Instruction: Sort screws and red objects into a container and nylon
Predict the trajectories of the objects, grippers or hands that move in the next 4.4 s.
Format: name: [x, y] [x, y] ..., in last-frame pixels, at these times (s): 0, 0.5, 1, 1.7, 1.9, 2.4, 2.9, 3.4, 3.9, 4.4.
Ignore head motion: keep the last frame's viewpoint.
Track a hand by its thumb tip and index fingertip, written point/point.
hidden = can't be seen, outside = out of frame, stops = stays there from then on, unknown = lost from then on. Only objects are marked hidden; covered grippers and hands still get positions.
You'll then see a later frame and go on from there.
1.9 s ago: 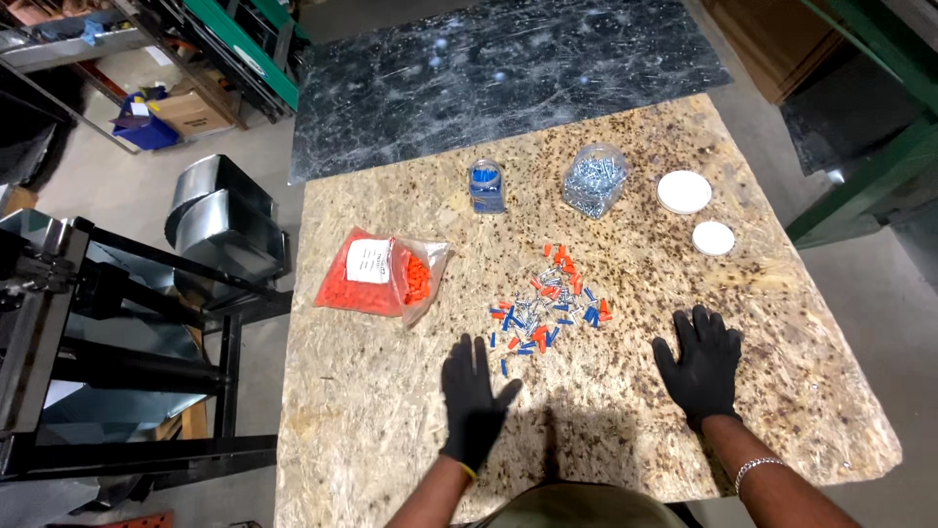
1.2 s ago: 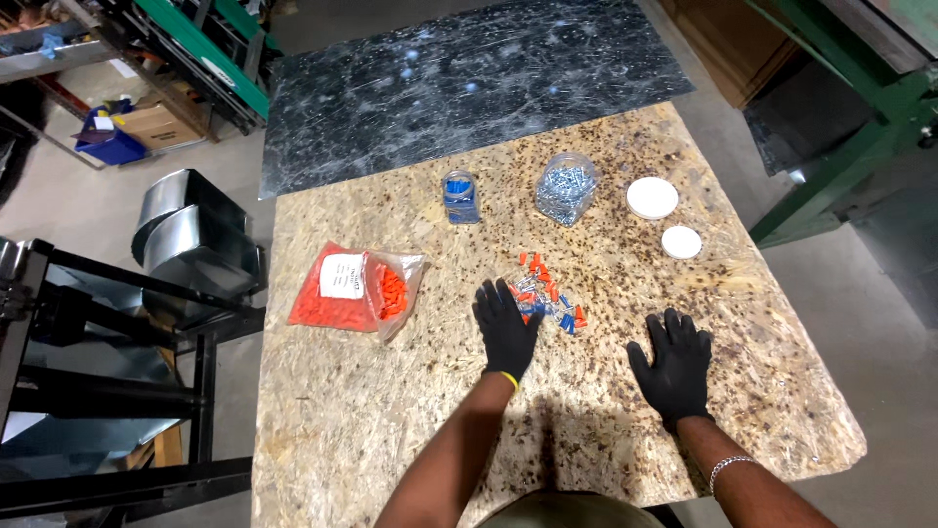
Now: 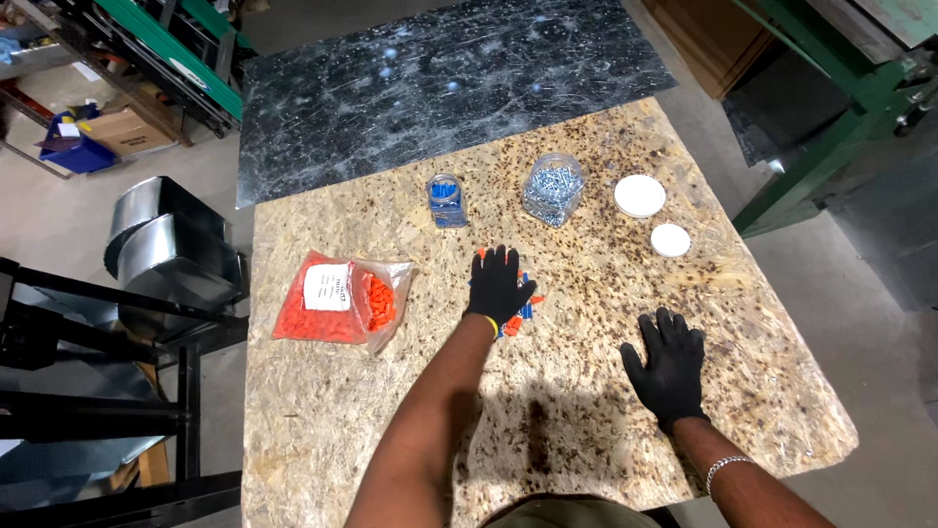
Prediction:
pile of mixed screws and red and blue wall plugs: [509, 301] [506, 299] [502, 304] [484, 310] stops
left hand: [534, 283]/[514, 249] [487, 258]/[487, 239] [480, 297]/[480, 275] [376, 396]/[348, 382] [376, 395]/[347, 384] [375, 394]/[347, 383] [374, 393]/[349, 382] [376, 395]/[351, 383] [377, 395]/[350, 383] [339, 395]/[311, 388]
right hand: [623, 346]/[641, 314] [622, 346]/[641, 316] [623, 346]/[641, 316] [500, 292]/[501, 292] [494, 288]/[495, 277] [499, 292]/[502, 284] [504, 281]/[506, 277] [557, 157]/[561, 154] [556, 243]/[554, 238] [521, 289]/[515, 272]

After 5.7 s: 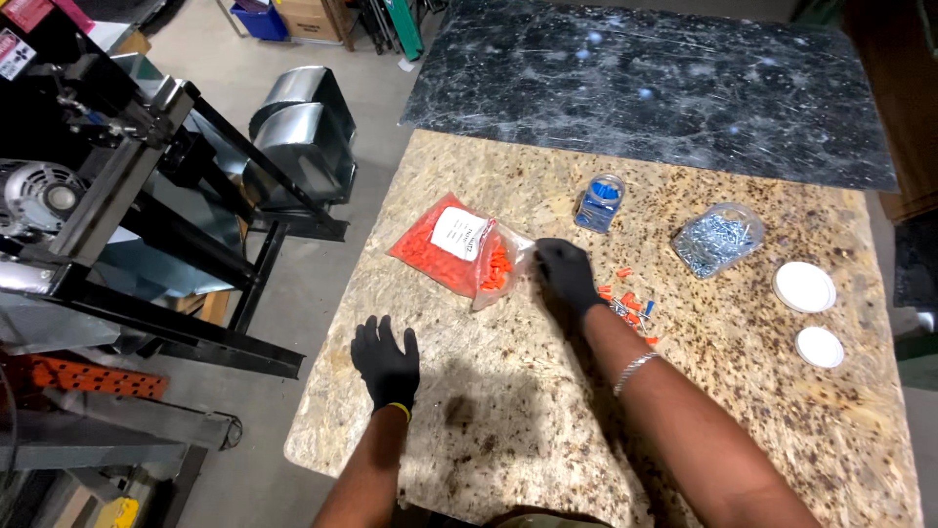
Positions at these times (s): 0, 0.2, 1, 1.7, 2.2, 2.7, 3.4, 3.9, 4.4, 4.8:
small silver screw: hidden hidden hidden [647, 294] [773, 199] hidden hidden hidden hidden hidden
right hand: [537, 253]/[535, 245] [632, 262]/[629, 255] [617, 320]/[616, 310] [644, 299]/[648, 290] [777, 206]/[765, 206] [634, 315]/[629, 307] [636, 329]/[633, 321] [631, 335]/[632, 332] [626, 333]/[632, 334] [648, 302]/[644, 300]

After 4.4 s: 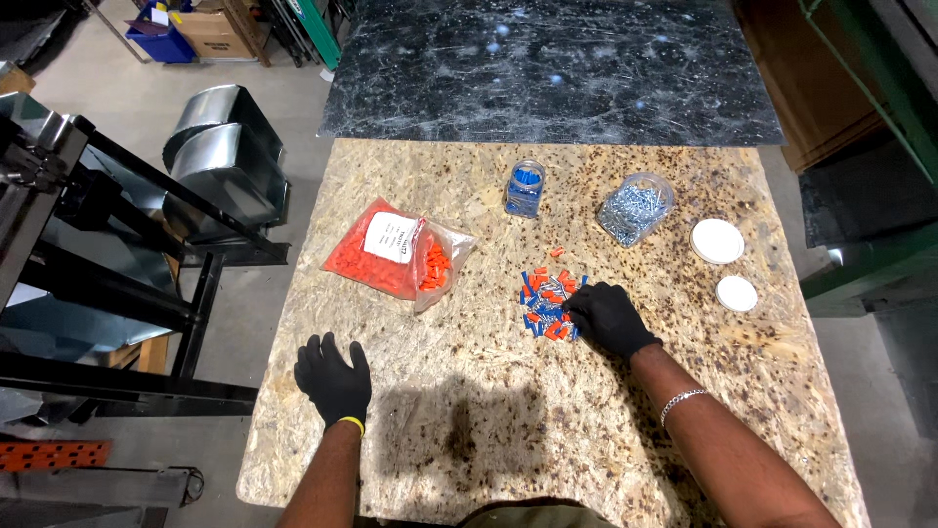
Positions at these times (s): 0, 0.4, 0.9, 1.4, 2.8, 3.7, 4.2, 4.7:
right hand: [563, 311]/[569, 311] [578, 278]/[575, 276] [665, 183]/[667, 174] [586, 289]/[575, 275] [563, 179]/[562, 186] [555, 260]/[556, 252] [555, 235]/[542, 234] [461, 250]/[460, 257]

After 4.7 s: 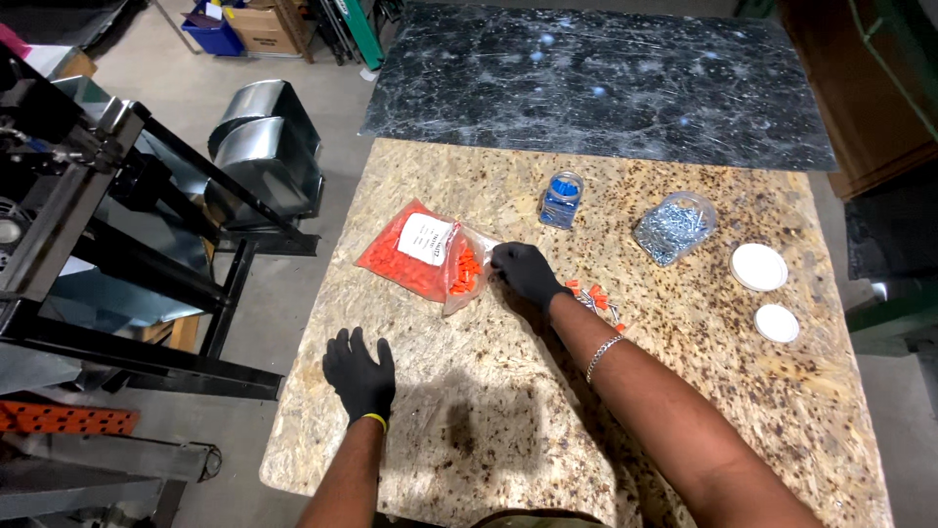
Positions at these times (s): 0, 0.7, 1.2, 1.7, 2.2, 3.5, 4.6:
right hand: [494, 256]/[492, 263] [620, 297]/[614, 293] [587, 304]/[592, 307] [570, 286]/[571, 281] [585, 284]/[584, 276] [628, 246]/[625, 245] [593, 302]/[586, 300]

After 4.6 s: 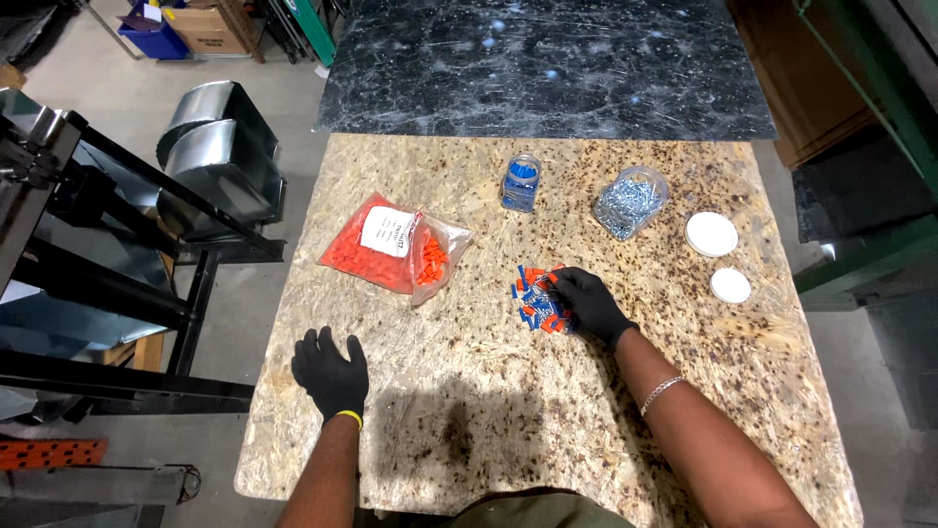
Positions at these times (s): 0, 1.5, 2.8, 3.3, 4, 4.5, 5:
right hand: [557, 282]/[551, 280] [554, 283]/[551, 277] [672, 187]/[669, 182] [561, 285]/[559, 278] [556, 291]/[555, 283] [557, 286]/[562, 286] [583, 254]/[580, 254]

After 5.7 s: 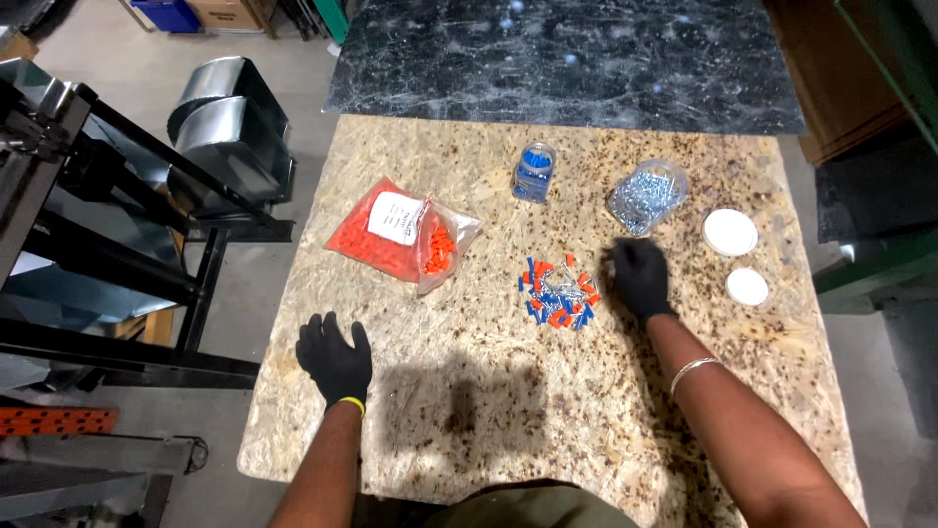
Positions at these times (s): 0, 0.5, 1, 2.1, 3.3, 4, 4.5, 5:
red plastic wall plug: [570, 260] [570, 260] [570, 260] [570, 260] [561, 247] [549, 262] [474, 254] hidden
right hand: [620, 247]/[616, 243] [544, 285]/[543, 281] [554, 284]/[558, 283] [594, 246]/[589, 245] [564, 255]/[564, 243] [546, 268]/[554, 258] [475, 258]/[476, 253] [565, 220]/[561, 214]

